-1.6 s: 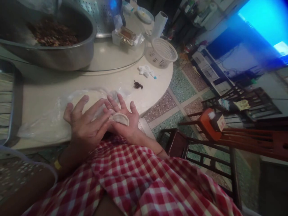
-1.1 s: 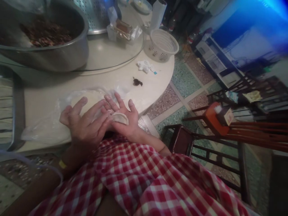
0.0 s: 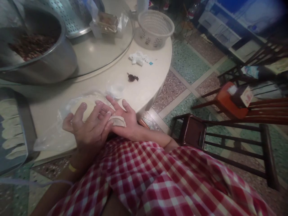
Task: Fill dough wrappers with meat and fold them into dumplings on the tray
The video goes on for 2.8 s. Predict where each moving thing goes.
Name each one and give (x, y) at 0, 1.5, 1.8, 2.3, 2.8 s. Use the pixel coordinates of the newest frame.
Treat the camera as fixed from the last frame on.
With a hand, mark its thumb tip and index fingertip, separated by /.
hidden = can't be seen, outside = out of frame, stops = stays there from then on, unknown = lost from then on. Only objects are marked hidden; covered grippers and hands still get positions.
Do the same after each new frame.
folded crescent dumpling: (117, 121) (116, 125) (116, 127) (116, 109) (30, 106)
left hand: (108, 122)/(110, 114) (122, 130)/(126, 129) (117, 130)/(117, 121) (105, 115)/(103, 113) outside/(2, 103)
right hand: (120, 103)/(105, 96) (112, 107)/(96, 105) (118, 104)/(99, 102) (129, 87)/(109, 77) (47, 66)/outside

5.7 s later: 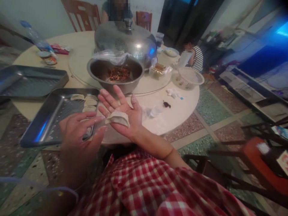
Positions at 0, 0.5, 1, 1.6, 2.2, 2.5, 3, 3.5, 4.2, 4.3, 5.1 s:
folded crescent dumpling: (118, 118) (153, 86) (133, 89) (103, 97) (90, 96) (89, 96) (94, 99) (96, 111) (113, 117) (115, 116) (116, 115)
right hand: (130, 95)/(114, 86) (172, 70)/(159, 58) (150, 73)/(140, 63) (117, 76)/(101, 68) (103, 76)/(86, 67) (100, 80)/(84, 70) (104, 78)/(84, 67) (103, 90)/(84, 81) (109, 101)/(97, 94) (110, 100)/(98, 94) (110, 102)/(98, 96)

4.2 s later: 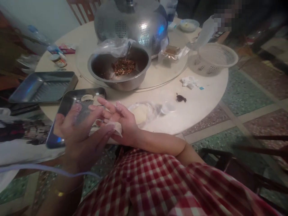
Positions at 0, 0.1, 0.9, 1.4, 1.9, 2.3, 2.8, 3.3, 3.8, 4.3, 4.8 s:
folded crescent dumpling: (114, 127) (115, 127) (117, 125) (122, 123) (127, 119) (116, 134) (83, 123) (83, 103) (87, 104) stops
left hand: (107, 130)/(115, 127) (107, 128)/(115, 128) (110, 126)/(120, 126) (114, 123)/(116, 123) (115, 123)/(115, 123) (107, 134)/(114, 131) (75, 120)/(80, 119) (79, 95)/(82, 102) (84, 100)/(85, 102) (89, 110)/(91, 106) (138, 108)/(139, 106)
right hand: (112, 104)/(98, 99) (113, 103)/(99, 99) (114, 104)/(100, 100) (125, 102)/(111, 96) (134, 96)/(120, 91) (113, 110)/(100, 111) (111, 105)/(96, 105) (125, 96)/(113, 97) (125, 95)/(113, 96) (148, 88)/(135, 85) (161, 117)/(159, 117)

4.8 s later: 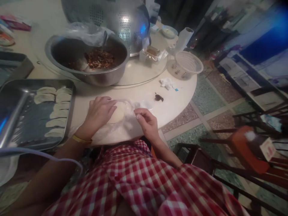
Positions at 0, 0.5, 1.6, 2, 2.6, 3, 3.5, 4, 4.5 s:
left hand: (115, 106)/(117, 104) (114, 109)/(115, 108) (113, 109)/(114, 109) (113, 109)/(114, 108) (112, 110)/(114, 109) (112, 107)/(113, 109) (114, 113)/(113, 115) (115, 116)/(115, 118) (116, 111)/(116, 115)
right hand: (137, 116)/(135, 116) (129, 117)/(125, 114) (121, 110)/(117, 108) (121, 110)/(117, 110) (120, 110)/(116, 110) (121, 110)/(117, 107) (120, 114)/(119, 117) (117, 110)/(124, 118) (118, 112)/(121, 117)

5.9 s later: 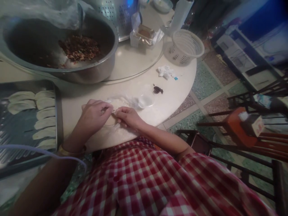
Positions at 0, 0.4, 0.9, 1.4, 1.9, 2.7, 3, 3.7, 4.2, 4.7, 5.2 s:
round dough wrapper: (111, 118) (112, 115) (113, 114) (111, 111) (108, 117) (86, 130) (83, 136) (97, 126) (100, 122) (102, 133) (102, 126)
left hand: (109, 108)/(111, 110) (107, 107)/(110, 108) (110, 114)/(111, 116) (101, 113)/(105, 113) (101, 116)/(104, 116) (70, 114)/(94, 106) (42, 118)/(82, 102) (78, 110)/(99, 105) (81, 110)/(99, 104) (73, 113)/(114, 109) (67, 107)/(101, 95)
right hand: (113, 112)/(116, 115) (114, 116)/(117, 118) (118, 112)/(112, 109) (118, 118)/(116, 118) (106, 109)/(111, 110) (96, 141)/(92, 141) (113, 136)/(103, 140) (95, 111)/(96, 117) (99, 106)/(104, 109) (91, 116)/(113, 118) (98, 111)/(94, 111)

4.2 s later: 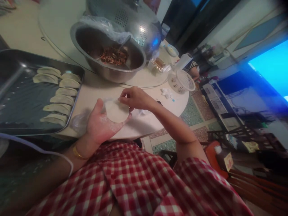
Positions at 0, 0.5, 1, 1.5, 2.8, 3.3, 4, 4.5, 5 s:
round dough wrapper: (117, 111) (123, 116) (122, 112) (120, 117) hidden hidden (111, 94) (112, 90) (111, 90)
metal spoon: (124, 44) (124, 44) (124, 44) (124, 44) (122, 48) (96, 56) (103, 46) (94, 50) (106, 40)
left hand: (104, 97)/(119, 97) (107, 95)/(130, 104) (101, 90)/(125, 91) (109, 96)/(132, 98) unknown
right hand: (119, 99)/(121, 102) (121, 101)/(134, 108) (125, 100)/(120, 99) (122, 119)/(113, 115) (121, 36)/(123, 41) (95, 40)/(97, 49) (101, 30)/(103, 42) (91, 27)/(97, 41) (106, 22)/(107, 35)

